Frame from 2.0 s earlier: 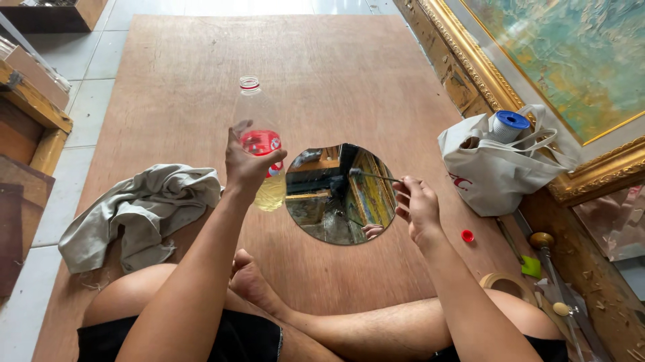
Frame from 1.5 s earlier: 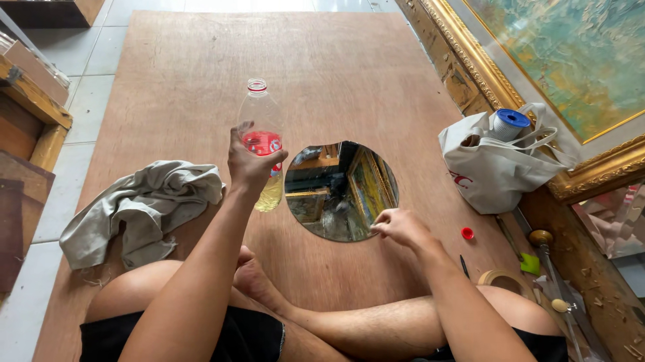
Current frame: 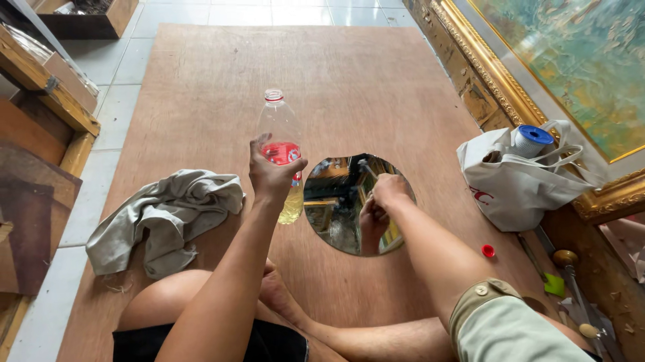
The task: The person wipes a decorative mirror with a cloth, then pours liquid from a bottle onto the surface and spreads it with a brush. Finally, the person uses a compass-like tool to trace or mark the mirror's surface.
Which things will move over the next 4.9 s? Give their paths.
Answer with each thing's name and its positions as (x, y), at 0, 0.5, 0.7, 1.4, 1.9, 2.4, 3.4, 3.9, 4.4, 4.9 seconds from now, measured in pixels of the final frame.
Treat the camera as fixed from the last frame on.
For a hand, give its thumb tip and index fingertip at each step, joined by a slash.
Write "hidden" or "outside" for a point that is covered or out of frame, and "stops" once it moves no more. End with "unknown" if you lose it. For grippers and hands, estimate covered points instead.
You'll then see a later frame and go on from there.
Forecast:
clear plastic bottle with red label: (281, 157) (279, 155) (279, 154) (280, 153) (297, 161) (300, 165) (302, 169) (299, 169) (299, 165) (302, 169)
small thin brush: (374, 176) (346, 173) (347, 174) (345, 216) (371, 239) (388, 211) (419, 246) (409, 193) (356, 212) (426, 223)
left hand: (305, 160)/(269, 134) (301, 156)/(264, 132) (301, 156)/(263, 131) (302, 155)/(267, 130) (321, 169)/(286, 137) (323, 174)/(291, 140) (325, 177)/(293, 144) stops
right hand: (381, 182)/(378, 186) (355, 181)/(351, 186) (353, 184)/(351, 187) (361, 228)/(361, 224) (373, 240)/(367, 238) (395, 224)/(392, 216) (442, 252)/(444, 257) (413, 204)/(414, 208) (350, 219)/(353, 223) (438, 233)/(440, 239)

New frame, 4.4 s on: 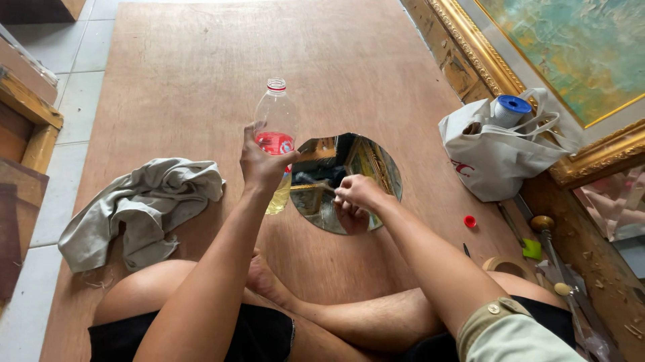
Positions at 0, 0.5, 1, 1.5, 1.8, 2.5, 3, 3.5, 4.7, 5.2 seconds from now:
clear plastic bottle with red label: (274, 146) (278, 150) (278, 150) (274, 147) (273, 145) (276, 149) (277, 147) (274, 148) (279, 146) (306, 163)
small thin brush: (337, 191) (408, 198) (408, 214) (367, 161) (322, 181) (370, 212) (394, 216) (409, 186) (345, 211) (389, 221)
left hand: (300, 155)/(264, 121) (302, 159)/(267, 125) (302, 158)/(268, 125) (299, 154)/(263, 121) (299, 154)/(263, 120) (301, 157)/(264, 124) (302, 155)/(266, 123) (298, 157)/(263, 124) (304, 153)/(267, 119) (327, 186)/(302, 139)
right hand: (331, 198)/(334, 202) (419, 206)/(422, 212) (423, 219)/(427, 225) (369, 173)/(372, 176) (331, 189)/(335, 191) (382, 222)/(382, 230) (405, 222)/(407, 228) (417, 198)/(415, 206) (360, 214)/(360, 221) (416, 225)/(415, 218)

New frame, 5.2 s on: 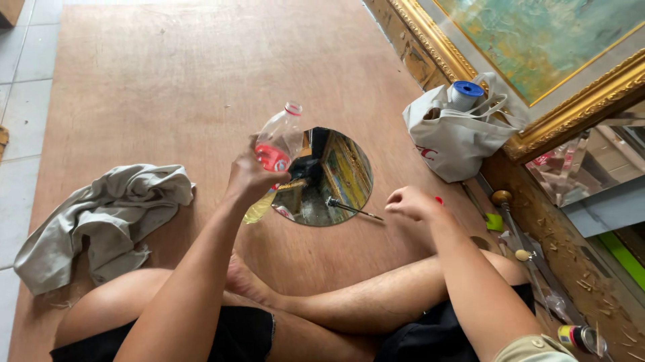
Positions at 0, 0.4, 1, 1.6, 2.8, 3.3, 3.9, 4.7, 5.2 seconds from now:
clear plastic bottle with red label: (272, 160) (291, 169) (301, 185) (298, 190) (309, 176) (240, 140) (177, 110) (163, 126) (163, 126)
red bottle cap: (438, 200) (416, 188) (353, 153) (353, 170) (354, 148) (229, 85) (144, 43) (122, 62) (122, 62)
left hand: (294, 181)/(266, 136) (297, 190)/(294, 143) (298, 206)/(307, 161) (293, 209)/(309, 168) (310, 194)/(312, 154) (255, 151)/(221, 124) (167, 130)/(152, 143) (195, 150)/(201, 158) (340, 193)/(338, 185)
right hand: (386, 212)/(385, 206) (417, 210)/(419, 199) (354, 155)/(356, 152) (340, 179)/(350, 176) (350, 160)/(348, 174) (273, 173)/(275, 141) (182, 131)/(197, 113) (176, 151)/(190, 112) (340, 197)/(344, 188)

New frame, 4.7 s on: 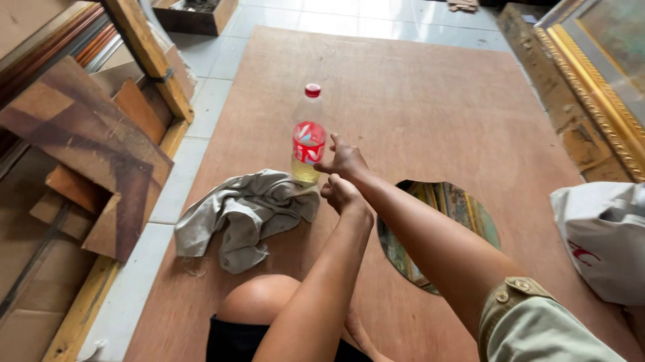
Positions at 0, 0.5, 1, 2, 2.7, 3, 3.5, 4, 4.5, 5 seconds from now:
small thin brush: (473, 289) (473, 289) (473, 289) (473, 289) (473, 289) (473, 289) (458, 279) (471, 248) (469, 244) (466, 249)
compass-like circle cutter with suction cup: outside outside outside outside (613, 297) (462, 239) (481, 232) (473, 230) (478, 231) (483, 231)
left hand: (337, 176)/(333, 182) (471, 267)/(466, 255) (527, 357)/(527, 352) outside (508, 267)/(512, 259) (419, 219)/(416, 218) (424, 207)/(419, 209) (420, 207)/(418, 211) (419, 207)/(421, 212) (423, 207)/(424, 212)
right hand: (312, 168)/(332, 136) (459, 266)/(463, 257) outside outside (501, 250)/(495, 241) (478, 219)/(469, 206) (462, 286)/(463, 279) (474, 254)/(469, 245) (475, 254)/(467, 246) (465, 255)/(463, 248)

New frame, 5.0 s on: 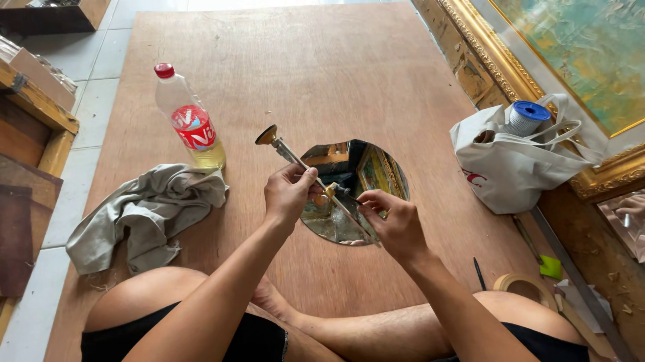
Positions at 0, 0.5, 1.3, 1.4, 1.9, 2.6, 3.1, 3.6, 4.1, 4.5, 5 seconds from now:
small thin brush: (358, 201) (363, 197) (363, 200) (368, 194) (361, 199) (368, 194) stops
right hand: (359, 207)/(357, 201) (365, 204)/(364, 198) (364, 208)/(363, 200) (370, 203)/(370, 194) (360, 206)/(358, 197) (374, 200)/(370, 195) (374, 204)/(371, 198) (372, 202)/(366, 197) (371, 199)/(366, 193) (375, 203)/(371, 196) (370, 203)/(367, 195)

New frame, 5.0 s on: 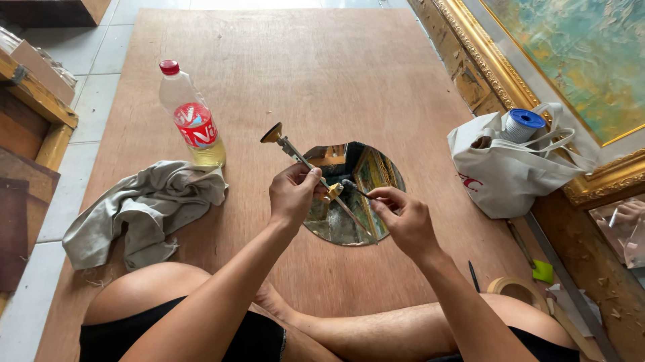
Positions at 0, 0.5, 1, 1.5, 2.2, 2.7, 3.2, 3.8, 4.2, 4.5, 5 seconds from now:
small thin brush: (367, 196) (362, 198) (363, 199) (457, 228) (469, 225) stops
compass-like circle cutter with suction cup: (319, 180) (321, 180) (322, 181) (324, 183) (337, 184) (338, 195) (337, 198) (365, 193) (362, 206) (366, 188) (374, 193)
left hand: (317, 169)/(320, 173) (318, 170)/(322, 174) (319, 171)/(322, 174) (318, 171)/(323, 170) (335, 180)/(338, 175) (340, 181)/(342, 182) (339, 182)/(341, 185) (340, 203)/(335, 199) (333, 197)/(335, 191) (334, 175)/(335, 167) (354, 173)/(352, 165)
right hand: (369, 204)/(366, 197) (364, 203)/(360, 196) (366, 205)/(362, 197) (453, 228)/(456, 220) (360, 211)/(358, 201) (365, 201)/(360, 195) (359, 203)/(355, 203) (396, 207)/(398, 225) (402, 220)/(398, 228) (402, 202)/(400, 200) (404, 217)/(402, 211)

